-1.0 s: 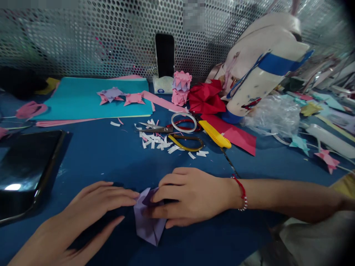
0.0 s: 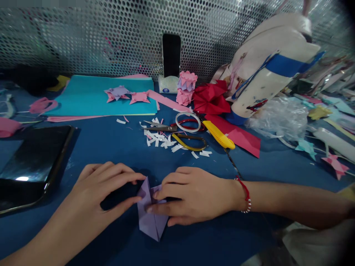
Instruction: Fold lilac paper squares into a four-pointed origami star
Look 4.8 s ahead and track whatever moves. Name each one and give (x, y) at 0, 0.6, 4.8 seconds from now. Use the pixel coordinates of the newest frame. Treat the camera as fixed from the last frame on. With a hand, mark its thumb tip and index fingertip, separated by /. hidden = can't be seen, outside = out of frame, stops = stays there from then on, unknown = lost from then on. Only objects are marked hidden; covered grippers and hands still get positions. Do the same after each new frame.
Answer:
left hand: (135, 187)/(140, 180) (119, 192)/(142, 192) unknown
right hand: (158, 226)/(147, 209) (160, 226)/(148, 210) (152, 242)/(149, 194)

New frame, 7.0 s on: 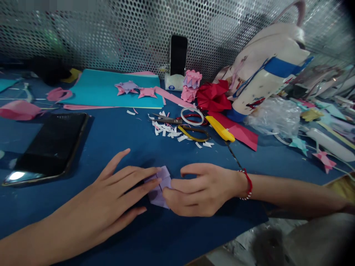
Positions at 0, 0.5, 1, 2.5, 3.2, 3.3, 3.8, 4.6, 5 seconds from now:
left hand: (138, 196)/(163, 184) (146, 206)/(164, 195) (145, 208)/(171, 196) (154, 217)/(169, 201) (153, 218)/(169, 202) (154, 216)/(170, 201) (153, 222)/(170, 201) (153, 217)/(174, 197) (152, 212)/(172, 197)
right hand: (169, 203)/(170, 202) (169, 215)/(165, 186) (170, 206)/(169, 190) (169, 209)/(170, 190) (169, 209)/(170, 190) (169, 209)/(170, 190) (170, 210)/(170, 190) (170, 209)/(167, 194) (170, 209)/(167, 192)

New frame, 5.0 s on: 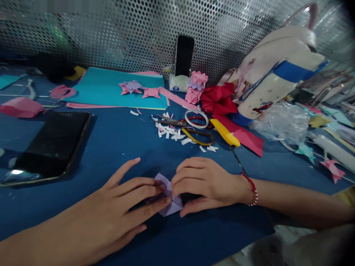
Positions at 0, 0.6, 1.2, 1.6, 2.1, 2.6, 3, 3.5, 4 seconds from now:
left hand: (154, 219)/(174, 204) (156, 222)/(170, 207) (145, 209)/(171, 206) (153, 219)/(172, 206) (142, 208)/(172, 206) (156, 220)/(174, 202) (161, 242)/(171, 203) (162, 236)/(172, 205) (160, 233)/(173, 206)
right hand: (172, 215)/(169, 198) (172, 213)/(172, 200) (171, 211)/(174, 198) (171, 208)/(176, 199) (172, 209)/(177, 200) (171, 211)/(175, 198) (176, 210)/(172, 201) (171, 189)/(168, 195) (160, 191)/(175, 190)

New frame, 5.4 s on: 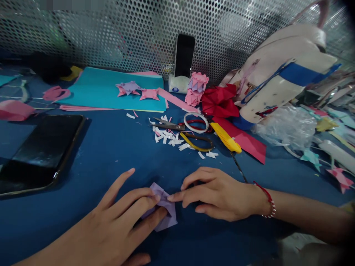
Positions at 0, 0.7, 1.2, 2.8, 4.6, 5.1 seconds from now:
left hand: (163, 253)/(170, 213) (164, 250)/(164, 215) (159, 254)/(165, 215) (153, 264)/(166, 223) unknown
right hand: (193, 213)/(179, 206) (194, 223)/(184, 214) (184, 230)/(183, 220) outside/(168, 210) (181, 255)/(166, 210) (181, 246)/(168, 212)

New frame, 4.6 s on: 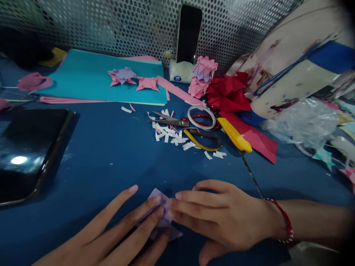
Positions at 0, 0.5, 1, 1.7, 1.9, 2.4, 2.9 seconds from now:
right hand: outside/(169, 216) outside/(171, 221) (156, 198)/(150, 195) (167, 202)/(174, 199) (167, 202)/(172, 200) (176, 234)/(182, 221) (174, 228)/(176, 217)

